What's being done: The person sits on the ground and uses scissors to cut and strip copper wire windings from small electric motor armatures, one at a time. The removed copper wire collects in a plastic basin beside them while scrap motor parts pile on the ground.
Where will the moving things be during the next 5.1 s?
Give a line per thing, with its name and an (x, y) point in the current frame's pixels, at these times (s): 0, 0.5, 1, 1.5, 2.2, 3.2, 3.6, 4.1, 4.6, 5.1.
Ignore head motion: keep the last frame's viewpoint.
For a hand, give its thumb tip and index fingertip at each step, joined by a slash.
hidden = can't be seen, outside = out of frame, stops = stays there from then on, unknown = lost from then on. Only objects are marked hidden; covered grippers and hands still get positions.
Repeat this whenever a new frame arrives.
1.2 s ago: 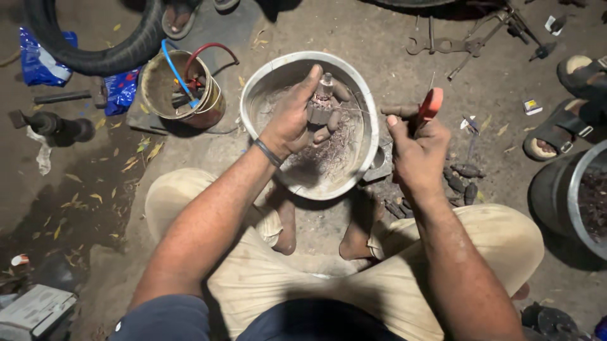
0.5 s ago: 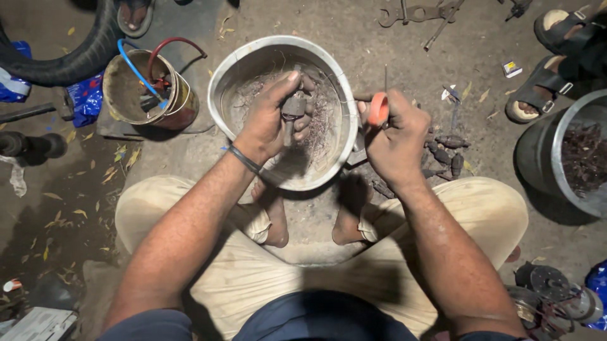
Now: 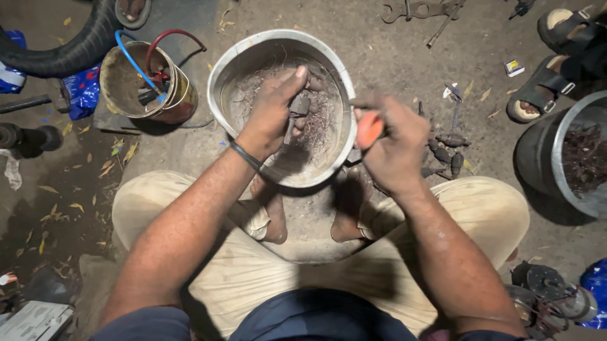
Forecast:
small motor armature: (298, 105) (278, 82) (254, 47) (223, 54) (287, 78) (318, 98) (303, 83) (284, 75) (309, 90) (292, 76)
orange-handled scissors: (370, 128) (386, 113) (406, 132) (372, 85) (426, 138) (372, 159) (378, 139) (324, 155) (374, 115) (369, 101)
left hand: (301, 66)/(316, 88) (261, 51)/(286, 58) (269, 45)/(256, 30) (209, 26)/(209, 27) (276, 98)/(304, 45) (323, 118)/(330, 77) (314, 101)/(312, 61) (308, 83)/(301, 60) (330, 78)/(328, 71) (286, 41)/(306, 48)
right hand: (358, 112)/(358, 107) (366, 107)/(368, 101) (392, 108)/(391, 104) (370, 103)/(370, 103) (358, 113)/(358, 97) (343, 121)/(343, 110) (359, 107)/(349, 75) (335, 139)/(328, 110) (354, 108)/(348, 99) (374, 98)/(374, 85)

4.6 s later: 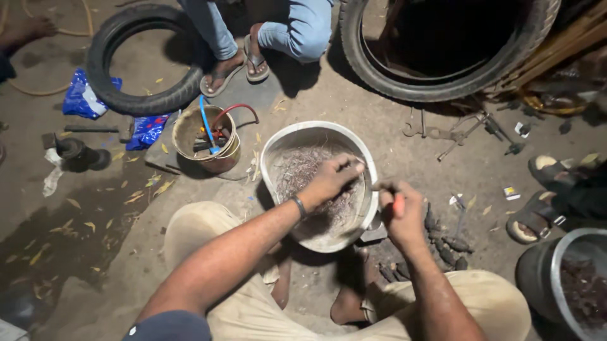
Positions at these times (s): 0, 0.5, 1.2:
small motor armature: (349, 172) (340, 159) (343, 171)
orange-handled scissors: (397, 204) (394, 192) (469, 215)
left hand: (368, 168)/(366, 162) (343, 135)/(355, 143) (351, 150)/(354, 159)
right hand: (382, 195)/(377, 187) (399, 190)/(399, 180) (415, 197)/(406, 193)

